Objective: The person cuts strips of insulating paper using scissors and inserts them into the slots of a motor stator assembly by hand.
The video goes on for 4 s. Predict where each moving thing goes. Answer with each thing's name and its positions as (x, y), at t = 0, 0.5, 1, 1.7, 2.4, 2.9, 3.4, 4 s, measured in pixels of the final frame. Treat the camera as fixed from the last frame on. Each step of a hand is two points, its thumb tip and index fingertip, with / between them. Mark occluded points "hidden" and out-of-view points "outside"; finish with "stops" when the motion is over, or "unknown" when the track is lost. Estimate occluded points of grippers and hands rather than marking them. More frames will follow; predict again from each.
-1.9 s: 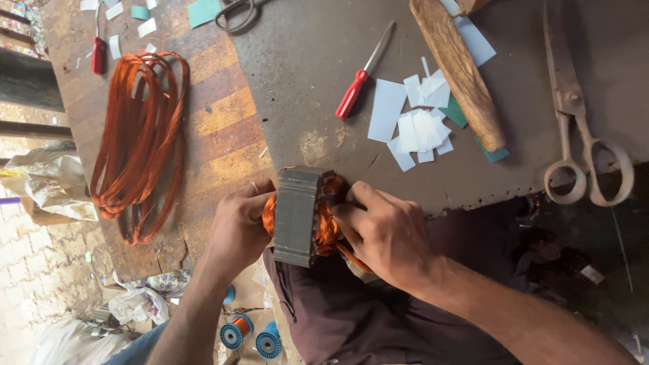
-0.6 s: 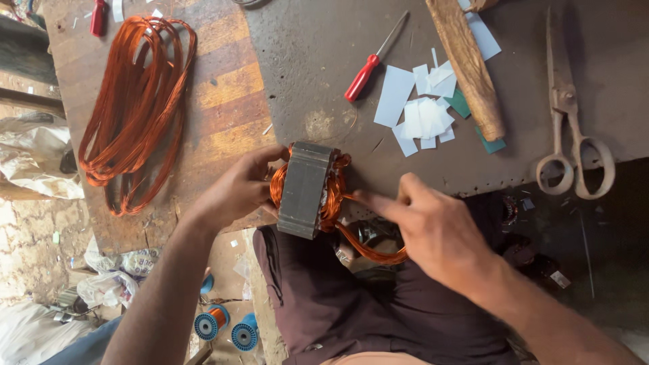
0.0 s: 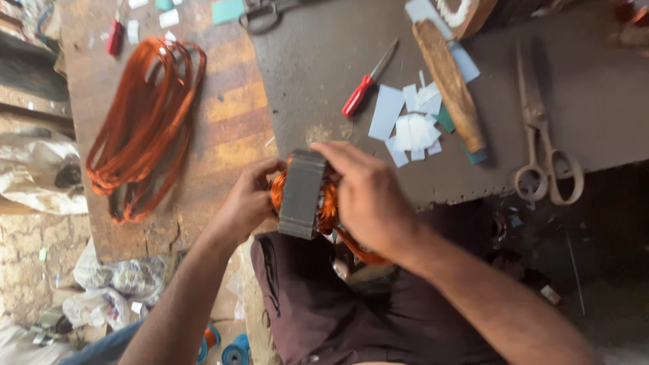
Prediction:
motor stator with copper windings: (303, 194) (279, 216) (279, 216) (302, 196) (304, 194) (308, 203) (316, 202) (311, 205)
left hand: (296, 193)/(297, 170) (280, 194)/(277, 155) (292, 201)/(299, 170) (313, 179)/(315, 148) (305, 173)/(312, 145) (308, 181)/(317, 152) (315, 184)/(317, 157) (301, 199)/(290, 160)
right hand: (342, 170)/(310, 139) (302, 257)/(269, 240) (386, 247)/(374, 237) (414, 214)/(403, 214) (419, 246)/(397, 219) (393, 210)/(379, 221) (364, 226)/(354, 212) (362, 209)/(357, 201)

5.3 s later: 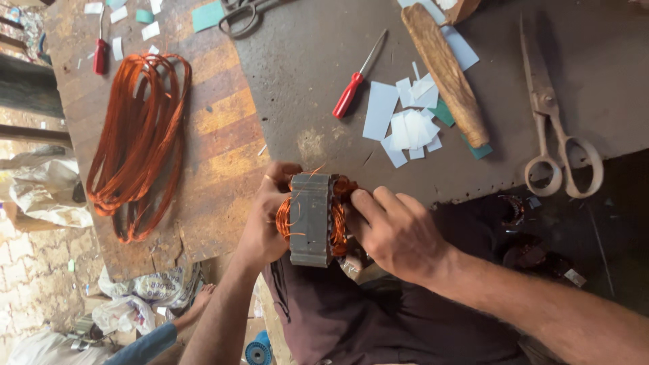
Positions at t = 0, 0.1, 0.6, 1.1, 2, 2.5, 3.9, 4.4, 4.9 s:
small white insulating paper strip: (417, 153) (417, 153) (417, 153) (417, 153) (417, 153) (417, 153) (417, 153) (414, 166) (392, 277)
left hand: (315, 219)/(321, 205) (314, 219)/(319, 204) (307, 219)/(311, 204) (301, 220)/(302, 204) (301, 221)/(304, 201) (316, 209)/(308, 169) (321, 216)/(319, 159) (273, 221)/(258, 190) (387, 291)/(379, 265)
right hand: (359, 220)/(363, 217) (355, 217)/(362, 216) (345, 220)/(347, 206) (347, 220)/(348, 213) (345, 216)/(345, 205) (353, 212)/(351, 203) (428, 181)/(427, 165) (418, 229)/(419, 184) (409, 284)/(404, 270)

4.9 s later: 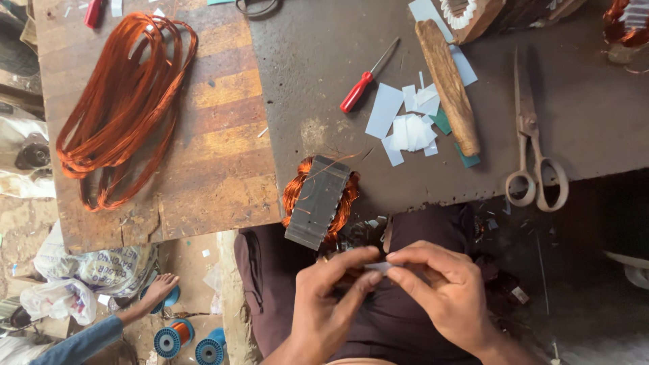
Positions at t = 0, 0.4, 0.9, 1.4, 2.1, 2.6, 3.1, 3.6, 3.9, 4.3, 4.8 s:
motor stator with copper windings: (318, 202) (318, 202) (318, 202) (318, 202) (314, 204) (316, 203) (313, 198) (315, 202) (312, 198) (304, 196) (309, 200)
small white insulating paper strip: (378, 267) (380, 289) (358, 210) hidden hidden hidden hidden hidden hidden hidden hidden
left hand: (376, 278)/(371, 253) (376, 294)/(372, 283) (237, 259)/(233, 253) (272, 250)/(268, 242) (309, 191)/(308, 160) (314, 189)/(314, 162) (315, 191)/(315, 156) (310, 188)/(312, 166) (306, 188)/(312, 171) (296, 193)/(302, 163) (301, 185)/(303, 158)
right hand: (395, 274)/(392, 260) (387, 296)/(389, 284) (365, 218)/(369, 210) (357, 212)/(359, 210) (356, 210)/(355, 203) (354, 209)/(361, 200) (354, 210)/(361, 201) (361, 207)/(348, 198) (362, 207)/(348, 195) (360, 209)/(350, 205) (369, 217)/(372, 214)

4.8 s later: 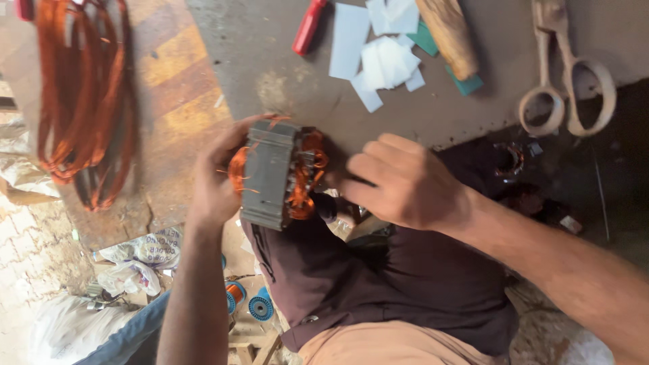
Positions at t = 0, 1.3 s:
left hand: (267, 156)/(266, 122) (258, 163)/(267, 145)
right hand: (341, 181)/(345, 177) (307, 152)/(315, 136)

